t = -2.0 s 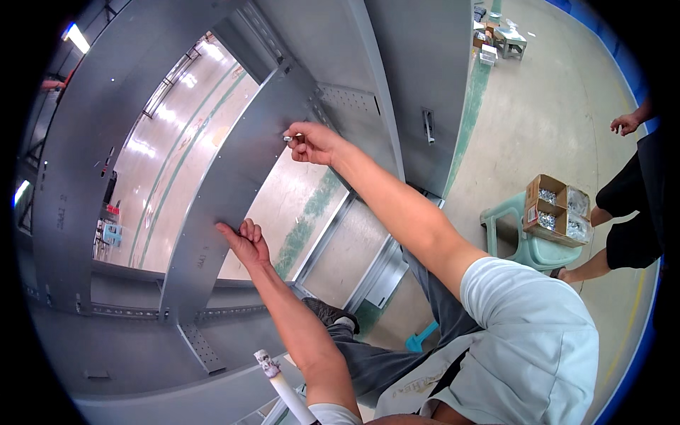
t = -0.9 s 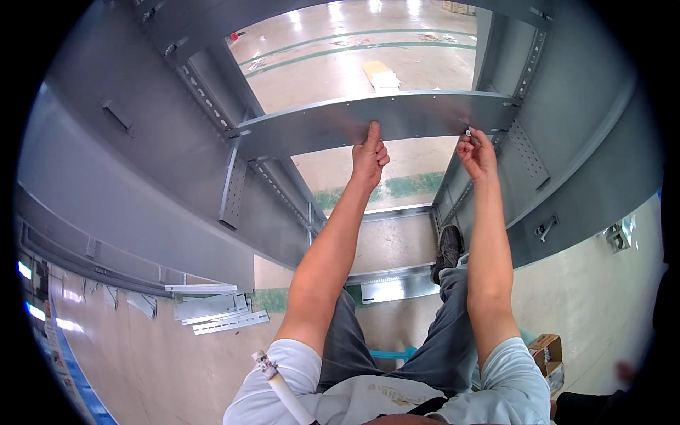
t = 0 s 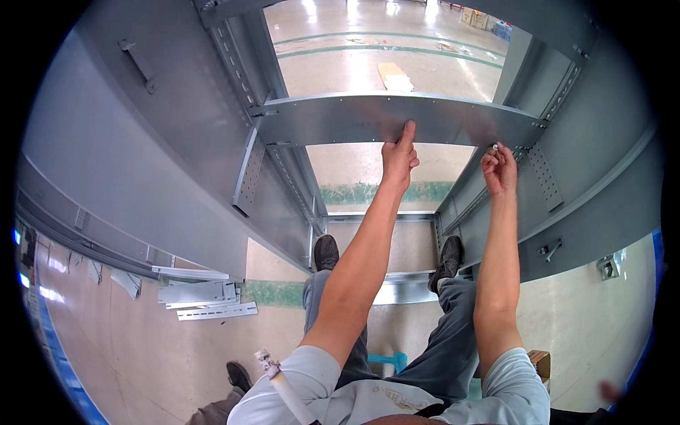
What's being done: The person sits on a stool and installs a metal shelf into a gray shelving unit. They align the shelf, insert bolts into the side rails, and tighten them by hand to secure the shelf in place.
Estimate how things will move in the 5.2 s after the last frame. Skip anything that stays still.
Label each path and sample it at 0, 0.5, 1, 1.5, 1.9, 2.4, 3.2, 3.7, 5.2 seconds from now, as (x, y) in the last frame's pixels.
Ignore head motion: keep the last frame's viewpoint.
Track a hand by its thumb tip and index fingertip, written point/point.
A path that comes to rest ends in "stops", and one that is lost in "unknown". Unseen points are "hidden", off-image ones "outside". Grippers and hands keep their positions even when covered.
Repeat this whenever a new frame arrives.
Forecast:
gray metal shelf panel: (402, 117) (418, 115) (424, 113) (423, 117) (423, 115) (424, 113) (419, 112) (413, 110) (411, 111)
small silver bolt: (495, 148) (505, 152) (488, 140) (483, 141) (480, 141) (477, 145) (478, 154) (477, 155) (531, 113)
left hand: (411, 123)/(409, 133) (423, 119)/(421, 131) (394, 117)/(399, 123) (389, 116)/(393, 120) (389, 116)/(394, 122) (388, 116)/(391, 116) (389, 117)/(393, 120) (389, 119)/(395, 128) (390, 117)/(395, 120)
right hand: (501, 145)/(497, 146) (510, 149)/(506, 150) (494, 138)/(494, 142) (488, 139)/(489, 144) (487, 140)/(487, 143) (482, 142)/(482, 138) (487, 153)/(491, 145) (486, 153)/(490, 145) (539, 117)/(558, 103)

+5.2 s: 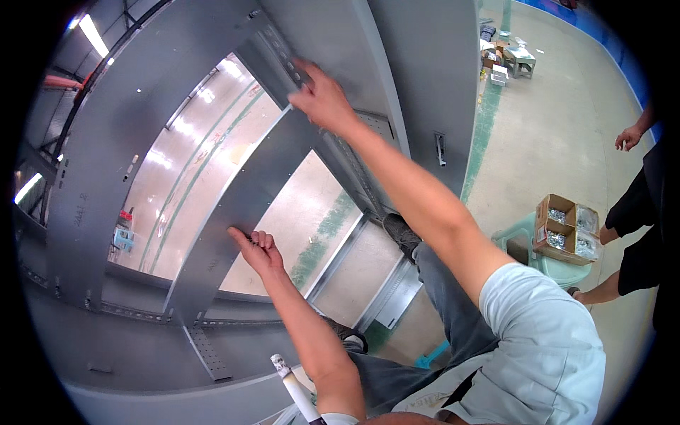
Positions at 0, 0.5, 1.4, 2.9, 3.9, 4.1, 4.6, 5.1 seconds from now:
gray metal shelf panel: (238, 207) (240, 204) (243, 200) (231, 219) (229, 223) (230, 225) (231, 224) (229, 230)
small silver bolt: (290, 104) (290, 95) (312, 118) hidden hidden (316, 91) (308, 100) hidden
right hand: (296, 99)/(300, 63) (292, 89)/(288, 48) (313, 112)/(307, 70) (310, 82)/(309, 81) (311, 86)/(311, 82) (311, 87)/(314, 83) (297, 107)/(305, 90) (251, 123)/(261, 112)

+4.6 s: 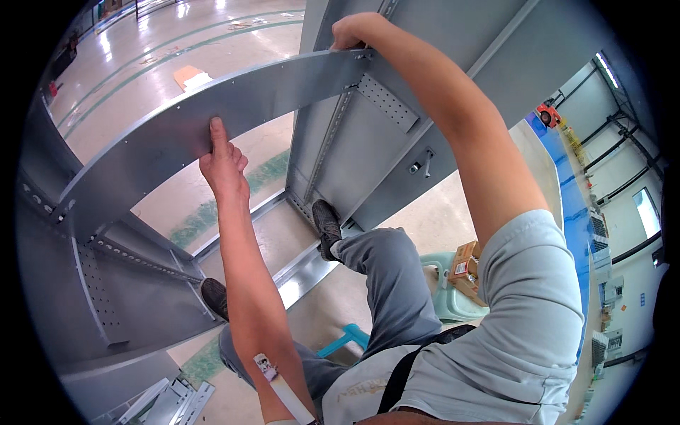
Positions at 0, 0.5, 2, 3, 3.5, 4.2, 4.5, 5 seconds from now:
gray metal shelf panel: (202, 119) (195, 125) (195, 127) (210, 123) (217, 116) (227, 105) stops
small silver nut and washer: hidden (224, 156) (225, 154) (235, 126) (217, 131) (211, 126) (211, 126) (219, 123)
left hand: (216, 119)/(222, 131) (215, 122)/(225, 132) (212, 123)/(220, 117) (216, 129)/(232, 134) (199, 134)/(219, 134) (200, 123)/(222, 126) stops
right hand: (334, 55)/(347, 48) (311, 33)/(322, 32) (235, 161)/(232, 156) (240, 127)/(234, 129) (229, 130)/(220, 135) (220, 125)/(213, 125) (220, 125)/(212, 125) (223, 120)/(223, 120)

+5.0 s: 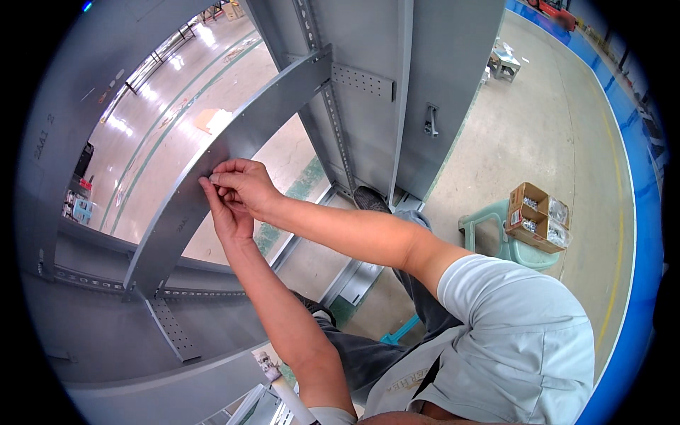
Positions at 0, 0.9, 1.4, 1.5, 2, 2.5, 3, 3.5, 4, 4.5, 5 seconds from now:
gray metal shelf panel: (215, 159) (214, 162) (215, 159) (216, 162) (195, 172) (223, 163) (220, 168) (212, 168) (198, 165) (217, 160) (217, 160)
small silver nut and washer: (212, 177) (268, 157) (262, 144) (262, 147) (280, 150) (297, 143) (297, 155) (339, 194) (366, 190) hidden hidden
left hand: (199, 184)/(221, 173) (191, 183)/(220, 175) (191, 183)/(218, 172) (192, 184)/(215, 172) (197, 185)/(220, 178) (202, 182)/(224, 174) (207, 187)/(225, 178) (201, 190)/(227, 188) (220, 189)/(246, 189) (326, 234)/(323, 238) (345, 221)/(337, 221)
right hand: (215, 174)/(215, 173) (266, 154)/(263, 149) (264, 139)/(262, 126) (263, 142)/(261, 127) (281, 145)/(276, 146) (295, 132)/(290, 141) (281, 137)/(280, 146) (341, 187)/(339, 193) (365, 183)/(364, 189) (379, 199)/(383, 205) (407, 209)/(406, 213)

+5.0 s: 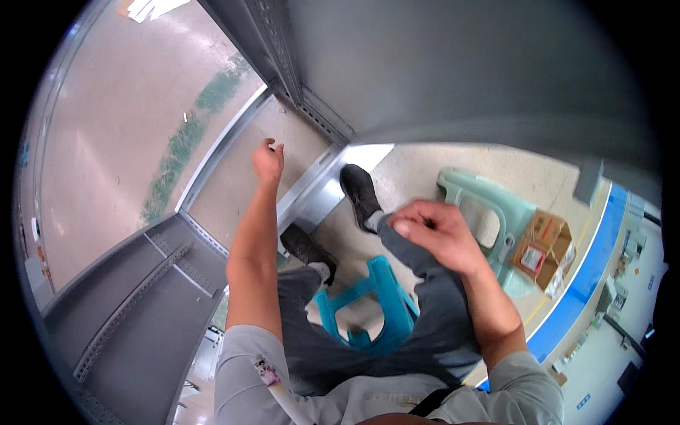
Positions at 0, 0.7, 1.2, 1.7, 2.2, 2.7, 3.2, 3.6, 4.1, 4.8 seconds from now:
small silver bolt: hidden (278, 114) (280, 113) hidden hidden hidden hidden (207, 408) hidden hidden
teal plastic stool: (367, 308) (367, 308) (367, 308) (367, 308) (367, 308) (371, 304) (390, 315) (416, 330) (478, 360) (478, 360)
left hand: (281, 147)/(270, 143) (284, 131)/(278, 125) (285, 123)/(282, 115) (285, 147)/(283, 145) (313, 220)/(306, 221) (372, 329)/(370, 326) (311, 267)/(308, 269) (195, 413)/(174, 383) unknown
right hand: (399, 226)/(394, 223) (431, 224)/(424, 221) (447, 244)/(442, 241) (429, 249)/(420, 241) (395, 212)/(390, 213) (367, 204)/(369, 203) (339, 193)/(337, 200) (318, 263)/(310, 263) (59, 272)/(108, 248) unknown

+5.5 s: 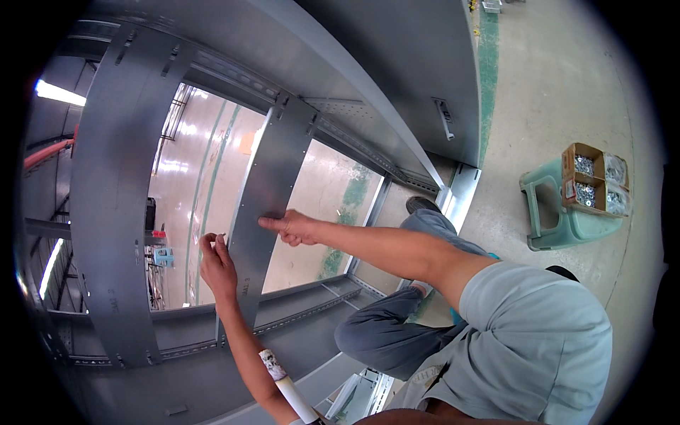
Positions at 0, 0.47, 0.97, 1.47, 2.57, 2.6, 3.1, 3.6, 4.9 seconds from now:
gray metal shelf panel: (261, 210) (258, 216) (262, 208) (259, 208) (263, 207) (263, 207) (268, 206) (261, 222) (274, 224)
small silver bolt: (223, 238) (212, 213) hidden hidden (281, 107) (281, 107) (285, 102) stops
left hand: (218, 237)/(215, 239) (210, 213)/(213, 217) (267, 107)/(272, 104) (266, 105)/(270, 99) (261, 111)/(270, 107) (266, 111)/(273, 106) (279, 111)/(280, 109) (277, 252)/(286, 247) (248, 295)/(266, 270)
right hand: (261, 222)/(270, 228) (256, 236)/(260, 240) (258, 236)/(264, 239) (256, 235)/(264, 237) (259, 237)/(263, 238) (260, 237)/(263, 239) (260, 233)/(269, 237) (263, 233)/(280, 241) (298, 226)/(298, 247)

